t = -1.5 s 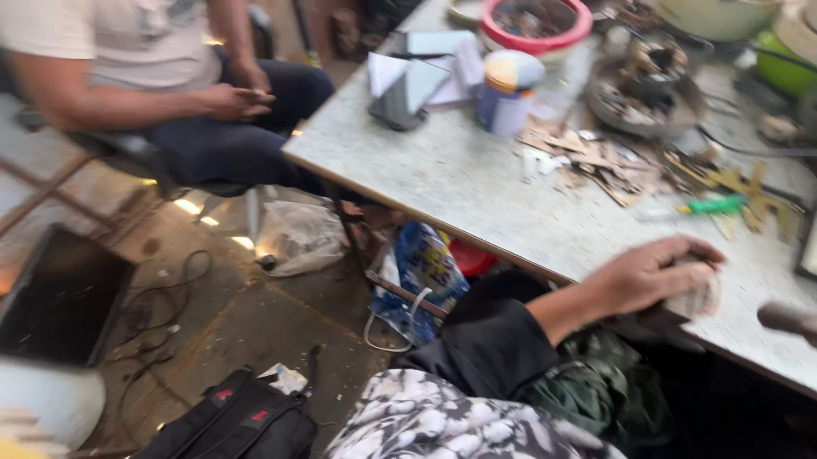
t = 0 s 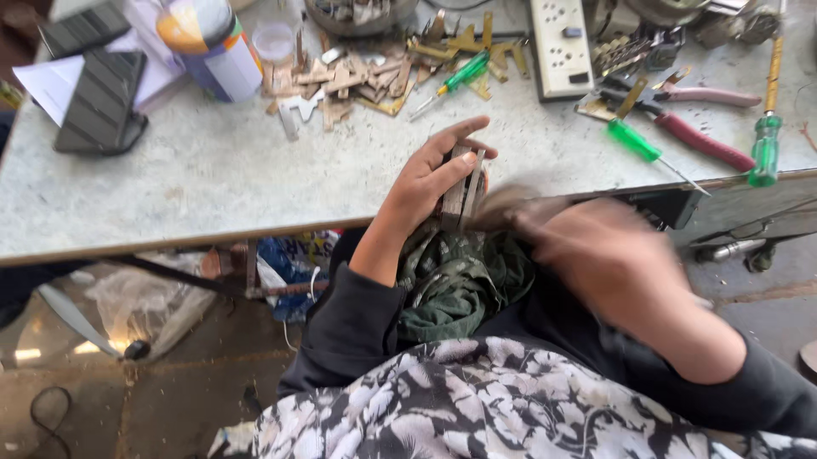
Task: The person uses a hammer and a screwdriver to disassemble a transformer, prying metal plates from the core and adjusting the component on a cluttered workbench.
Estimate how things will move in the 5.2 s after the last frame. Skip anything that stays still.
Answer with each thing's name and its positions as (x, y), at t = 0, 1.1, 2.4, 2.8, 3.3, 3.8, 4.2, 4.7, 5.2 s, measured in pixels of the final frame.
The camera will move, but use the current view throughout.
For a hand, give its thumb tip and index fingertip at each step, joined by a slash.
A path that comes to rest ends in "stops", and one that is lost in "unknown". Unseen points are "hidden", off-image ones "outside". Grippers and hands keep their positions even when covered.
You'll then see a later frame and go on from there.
small transformer with copper coil: (465, 185) (450, 197) (432, 200) (447, 175) (447, 177) (465, 169) (468, 177) (473, 183) (479, 186)
dark metal hammer: (530, 219) (566, 274) (582, 155) (582, 155) (582, 155) (582, 155) (582, 155) (575, 146) (604, 200)
left hand: (471, 160)/(485, 122) (459, 163)/(475, 126) (416, 156)/(423, 149) (418, 152)/(424, 137) (435, 176)/(416, 131) (454, 207)/(445, 117) (450, 188)/(454, 146) (469, 214)/(474, 157) (482, 222)/(483, 156)
right hand: (609, 246)/(576, 220) (530, 282)/(497, 246) (436, 239)/(457, 164) (460, 221)/(471, 142) (455, 214)/(469, 147) (490, 203)/(476, 136) (493, 213)/(499, 139) (552, 152)/(558, 114) (608, 229)/(606, 191)

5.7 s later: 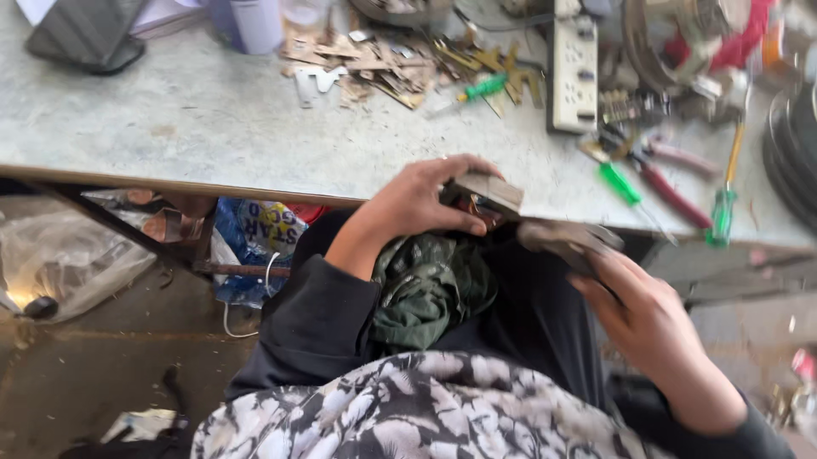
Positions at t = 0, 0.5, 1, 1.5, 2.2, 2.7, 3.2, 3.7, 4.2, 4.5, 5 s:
small transformer with copper coil: (485, 201) (485, 195) (480, 197) (485, 179) (488, 184) (483, 184) (475, 178) stops
dark metal hammer: (581, 252) (596, 255) (729, 233) (554, 167) stops
green-handled screwdriver: (628, 193) (628, 193) (628, 193) hidden hidden hidden hidden hidden (554, 322) (586, 308) (551, 308)
green patterned cloth: (431, 291) (431, 291) (431, 291) (431, 291) (431, 291) (431, 291) (431, 291) (431, 291) (418, 316) (415, 303) (420, 261)
left hand: (482, 235)/(496, 175) (481, 233)/(496, 173) (475, 229)/(488, 172) (483, 215)/(491, 154) (487, 221)/(497, 145) (482, 225)/(493, 143) (479, 220)/(482, 127) (492, 222)/(475, 105) (481, 203)/(456, 135) (373, 291)/(369, 256) (47, 189)/(101, 169)
right hand: (593, 288)/(597, 261) (630, 293)/(628, 267) (708, 270)/(683, 252) (547, 193)/(544, 155) (534, 159)/(533, 134) (544, 193)/(547, 165) (527, 243)/(530, 211) (479, 299)/(483, 275) (469, 318)/(470, 278) (511, 269)/(515, 259) (596, 239)/(601, 235)

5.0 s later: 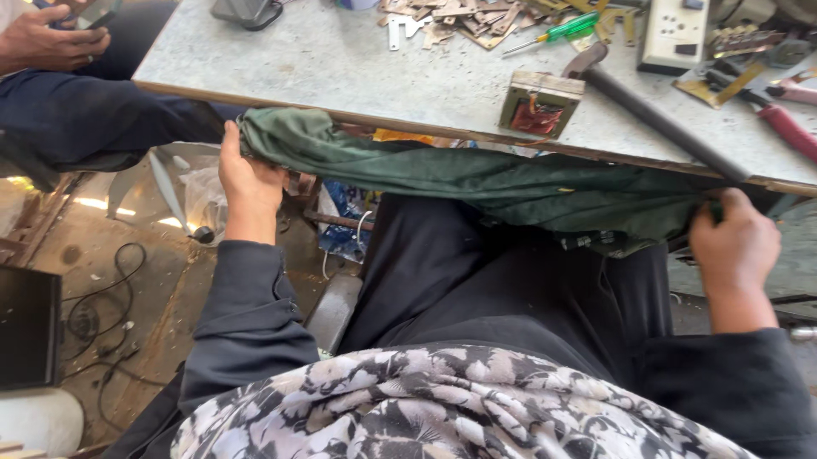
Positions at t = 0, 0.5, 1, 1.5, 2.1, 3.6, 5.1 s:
green-handled screwdriver: (631, 269) (580, 258) hidden hidden (679, 250) outside (672, 255)
green patterned cloth: (479, 179) (397, 171) (537, 215) (587, 195) (636, 202) (510, 291) (532, 262)
left hand: (218, 104)/(250, 96) (429, 214)/(429, 193) (474, 240)/(473, 231) (484, 121)/(480, 106) (438, 85)/(435, 63) (351, 295)/(378, 243) (534, 148)/(502, 85)
right hand: (702, 204)/(710, 202) (547, 271)/(566, 201) (630, 245)/(625, 218) (668, 231)/(674, 202) (676, 250)/(682, 229) (771, 364)/(794, 321) (670, 262)/(669, 241)

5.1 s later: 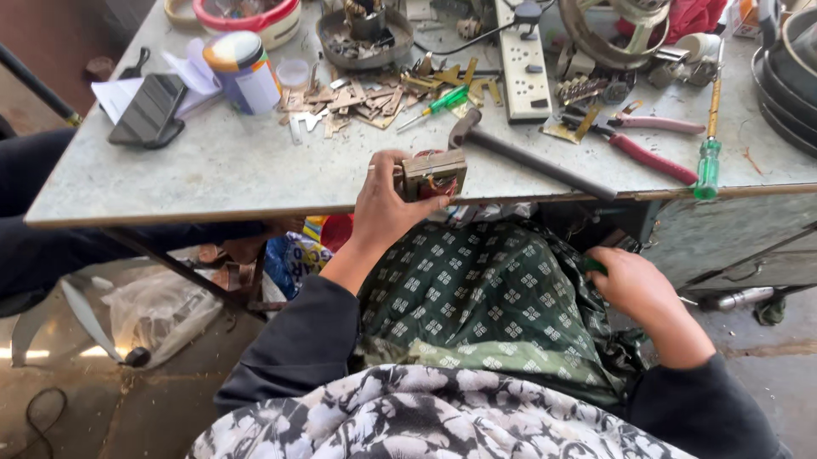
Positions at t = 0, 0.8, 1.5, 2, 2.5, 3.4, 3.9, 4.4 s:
small transformer with copper coil: (433, 176) (442, 315) (432, 315) (418, 295) (420, 310) (410, 337) (422, 319) (413, 299)
green-handled screwdriver: (592, 265) (587, 306) (510, 338) (453, 321) (482, 249) (460, 167) stops
green screwdriver with yellow collar: (442, 105) hidden hidden hidden hidden hidden hidden (480, 131)
left hand: (445, 202)/(403, 154) (453, 327)/(443, 278) (430, 311)/(445, 286) (437, 308)/(433, 283) (431, 334)/(424, 295) (404, 378)/(414, 320) (428, 354)/(421, 301) (423, 314)/(414, 281)
right hand: (591, 273)/(585, 254) (614, 306)/(618, 292) (517, 349)/(507, 335) (487, 348)/(463, 317) (518, 283)/(492, 251) (557, 162)/(555, 144) unknown

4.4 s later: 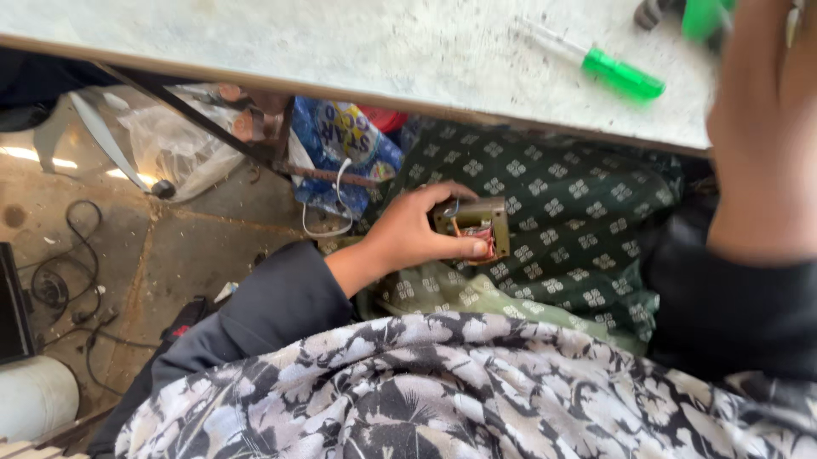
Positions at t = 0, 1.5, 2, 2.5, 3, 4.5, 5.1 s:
small transformer with copper coil: (474, 231) (505, 80) (506, 79) (515, 91) (511, 92) (508, 93) (521, 92)
green screwdriver with yellow collar: (705, 18) (599, 186) (597, 190) (596, 164) (599, 189) (588, 199) (639, 197)
left hand: (484, 253)/(476, 203) (525, 82)/(533, 49) (530, 84)/(538, 46) (533, 110)/(547, 49) (542, 114)/(545, 52) (504, 155)/(554, 62) (531, 143)/(548, 45)
right hand: (767, 60)/(780, 18) (588, 200)/(588, 146) (584, 200)/(583, 146) (586, 180)/(590, 129) (594, 208)/(588, 151) (580, 212)/(565, 159) (607, 198)/(591, 138)

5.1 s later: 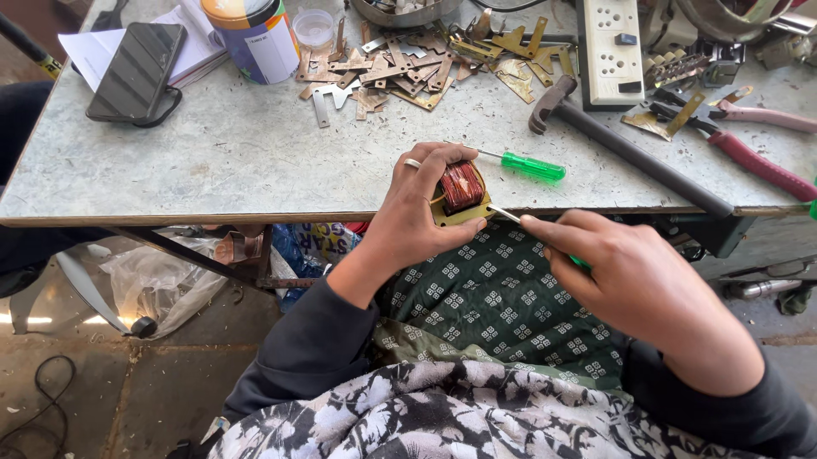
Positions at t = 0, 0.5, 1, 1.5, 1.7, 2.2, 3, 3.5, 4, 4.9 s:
small transformer with copper coil: (460, 191) (463, 191) (467, 192) (474, 195) (456, 179) (446, 174) (452, 185) (447, 176) (446, 174) (440, 175)
green screwdriver with yellow collar: (568, 254) (508, 205) (574, 254) (516, 214) (495, 197) (538, 238) (491, 198) stops
left hand: (478, 226)/(470, 157) (483, 215)/(463, 149) (486, 220)/(468, 156) (492, 222)/(477, 156) (477, 202)/(457, 140) (466, 199)/(445, 138) (472, 212)/(457, 144) (466, 201)/(451, 139) (467, 202)/(447, 133) (460, 200)/(432, 139)
right hand: (545, 259)/(519, 216) (539, 249)/(522, 219) (562, 262)/(544, 220) (547, 261)/(526, 220) (522, 241)/(510, 212) (532, 249)/(515, 206) (525, 239)/(512, 217) (516, 242)/(501, 212) stops

